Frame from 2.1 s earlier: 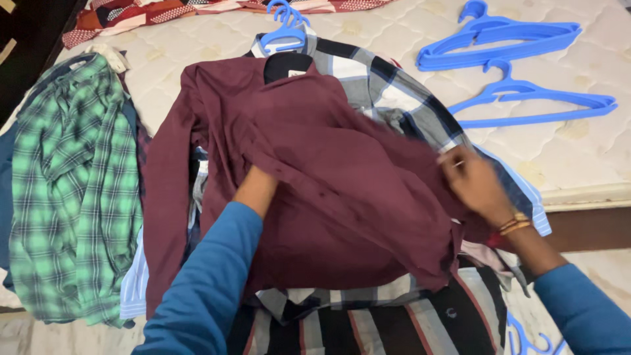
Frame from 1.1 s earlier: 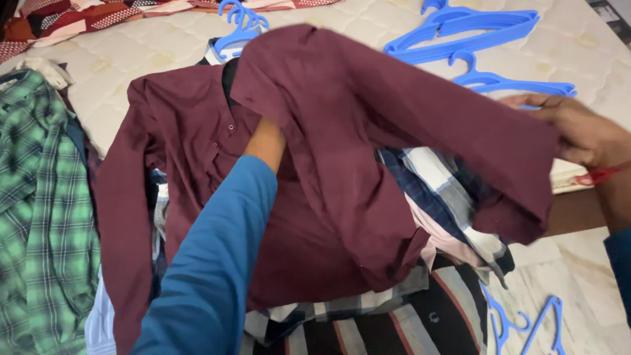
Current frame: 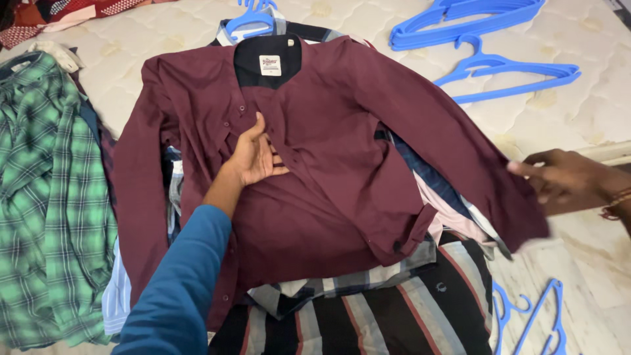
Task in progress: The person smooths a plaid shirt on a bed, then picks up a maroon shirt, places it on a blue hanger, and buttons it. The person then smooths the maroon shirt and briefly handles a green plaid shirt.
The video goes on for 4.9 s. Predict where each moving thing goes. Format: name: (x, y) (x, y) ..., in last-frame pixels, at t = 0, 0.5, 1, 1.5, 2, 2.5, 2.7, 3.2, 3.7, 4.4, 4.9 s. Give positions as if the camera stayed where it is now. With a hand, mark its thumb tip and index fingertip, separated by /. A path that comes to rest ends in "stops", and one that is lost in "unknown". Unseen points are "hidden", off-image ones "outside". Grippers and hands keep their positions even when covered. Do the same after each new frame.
maroon shirt: (306, 168) (299, 173) (292, 183) (290, 165) (300, 169) (295, 173) (287, 172) (304, 170) (304, 176) stops
left hand: (259, 111)/(295, 129) (291, 130)/(291, 123) (337, 112)/(339, 105) (419, 153)/(410, 149) (247, 148)/(234, 131) (220, 119)/(215, 120) (240, 81)/(242, 92) (182, 79)/(189, 81) (111, 133)/(103, 126) (210, 125)/(202, 98) (264, 94)/(252, 63)
right hand: (514, 172)/(526, 177) (390, 185)/(418, 184) (375, 231)/(392, 236) (482, 228)/(491, 227) (392, 163)/(413, 161) (318, 181)/(327, 173) (291, 180)/(299, 172) (201, 258)/(202, 236) (257, 255)/(263, 240) (356, 79)/(370, 48) (389, 75)/(395, 64)

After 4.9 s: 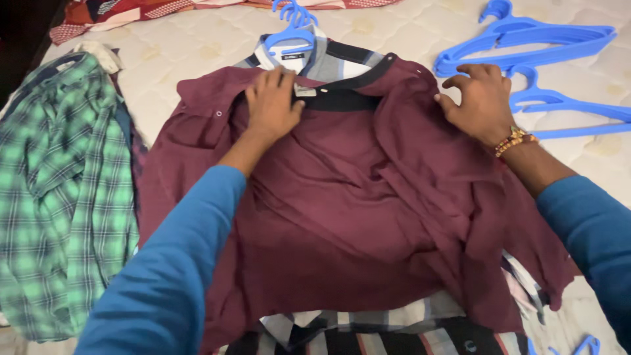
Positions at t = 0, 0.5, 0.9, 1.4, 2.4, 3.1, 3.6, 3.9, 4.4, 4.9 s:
maroon shirt: (330, 197) (325, 198) (332, 199) (348, 198) (336, 195) (336, 195) (336, 195) (336, 195) (336, 195) (331, 192)
blue plastic hanger: (518, 37) (518, 37) (518, 37) (518, 37) (530, 19) (577, 11) (501, 87) (450, 114) (397, 143) (369, 119)
left hand: (301, 106)/(293, 74) (337, 86)/(329, 57) (413, 80)/(426, 59) (422, 56)/(431, 27) (444, 46)/(444, 45) (449, 59)/(451, 54) (359, 130)/(362, 114) (321, 163)/(325, 147) (270, 170)/(262, 141) (178, 137)/(155, 130)
right hand: (440, 99)/(448, 87) (494, 124)/(502, 113) (505, 115)/(513, 101) (523, 114)/(528, 103) (548, 97)/(547, 95) (570, 104)/(575, 89) (489, 137)/(496, 102) (444, 157)/(441, 136) (412, 178)/(399, 164) (378, 151)/(369, 143)

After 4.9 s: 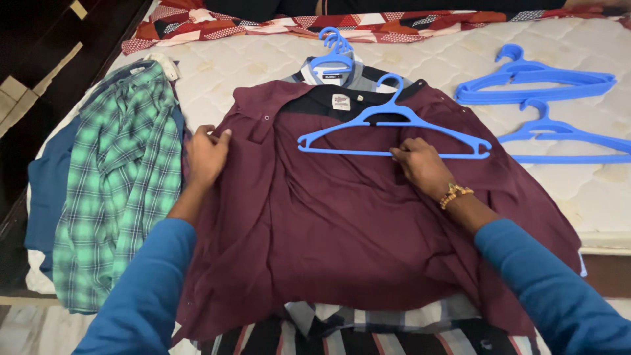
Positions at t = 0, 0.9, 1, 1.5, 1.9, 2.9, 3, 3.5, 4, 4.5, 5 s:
blue plastic hanger: (392, 128) (352, 120) (348, 115) (348, 110) (345, 110) (355, 101) (349, 99) (351, 103) (344, 97) stops
left hand: (229, 135)/(210, 128) (243, 124)/(238, 124) (259, 120)/(256, 121) (334, 176)/(335, 174) (330, 153)/(330, 139) (349, 127)/(347, 129) (346, 129)/(345, 130) (347, 134)/(347, 131) (338, 129)/(338, 105) (332, 198)/(309, 184) (340, 194)/(331, 196)
right hand: (398, 160)/(390, 153) (361, 147)/(352, 142) (358, 143)/(350, 139) (354, 140)/(346, 137) (412, 113)/(424, 93) (475, 68)/(483, 68) (481, 50)/(488, 51) (441, 54)/(447, 66) (366, 173)/(375, 162) (411, 220)/(434, 203) (363, 206)/(366, 206)

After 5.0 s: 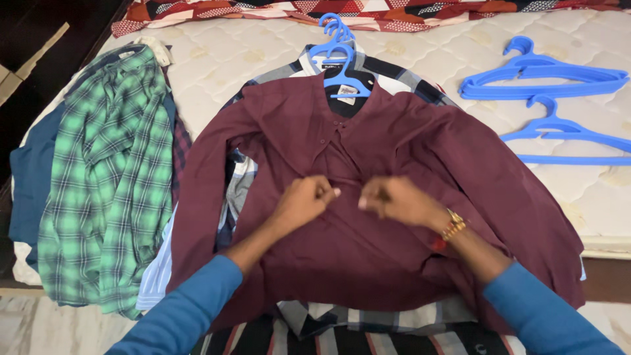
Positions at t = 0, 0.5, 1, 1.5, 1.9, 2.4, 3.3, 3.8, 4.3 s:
left hand: (339, 194)/(329, 196) (320, 141)/(319, 136) (338, 124)/(335, 121) (339, 129)/(336, 130) (347, 136)/(348, 136) (346, 138)/(347, 138) (345, 138)/(347, 137) (347, 140)/(350, 139) (348, 139)/(348, 143)
right hand: (364, 208)/(367, 207) (346, 135)/(345, 129) (341, 136)/(353, 133) (355, 134)/(356, 133) (356, 142)/(358, 139) (354, 144)/(355, 141) (353, 141)/(352, 137) (357, 142)/(356, 140) (348, 144)/(353, 145)

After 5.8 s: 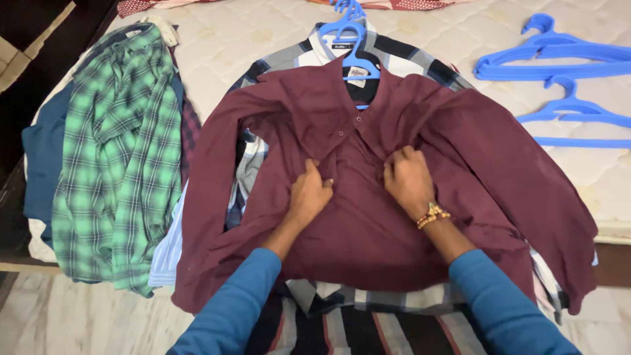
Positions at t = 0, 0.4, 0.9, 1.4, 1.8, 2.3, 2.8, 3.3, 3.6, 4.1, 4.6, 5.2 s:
left hand: (330, 179)/(315, 162) (328, 186)/(314, 171) (352, 241)/(355, 232) (350, 149)/(347, 146) (352, 147)/(346, 148) (357, 149)/(358, 150) (358, 151)/(358, 151) (356, 150)/(358, 152) (359, 148)/(356, 155) (356, 149)/(356, 154) (356, 150)/(355, 157) (345, 161)/(336, 152)
right hand: (388, 164)/(392, 156) (392, 151)/(400, 149) (370, 190)/(378, 187) (361, 152)/(370, 148) (368, 146)/(374, 144) (364, 149)/(364, 150) (370, 148)/(364, 149) (364, 151)/(363, 152) (360, 153)/(361, 153) (364, 151)/(362, 152) (366, 151)/(363, 150) (376, 150)/(372, 148)

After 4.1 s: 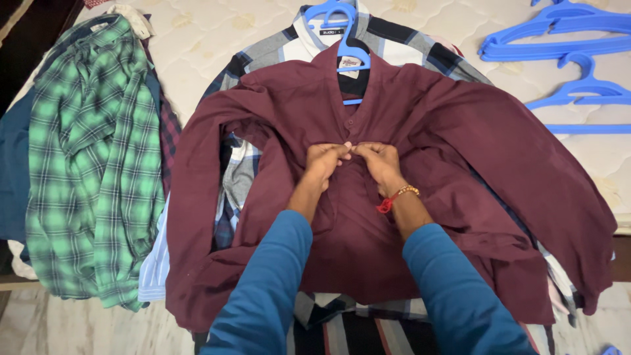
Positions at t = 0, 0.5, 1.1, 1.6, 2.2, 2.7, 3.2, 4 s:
left hand: (349, 145)/(350, 151) (349, 147)/(348, 154) (336, 162)/(326, 152) (348, 204)/(343, 183) (350, 182)/(344, 181) (346, 177)/(348, 176) (346, 176)/(348, 178) (351, 174)/(349, 180)
right hand: (357, 147)/(355, 148) (360, 147)/(357, 146) (370, 147)/(365, 145) (365, 180)/(373, 174) (361, 180)/(366, 179) (353, 176)/(355, 175) (363, 176)/(356, 174) (353, 180)/(354, 179)

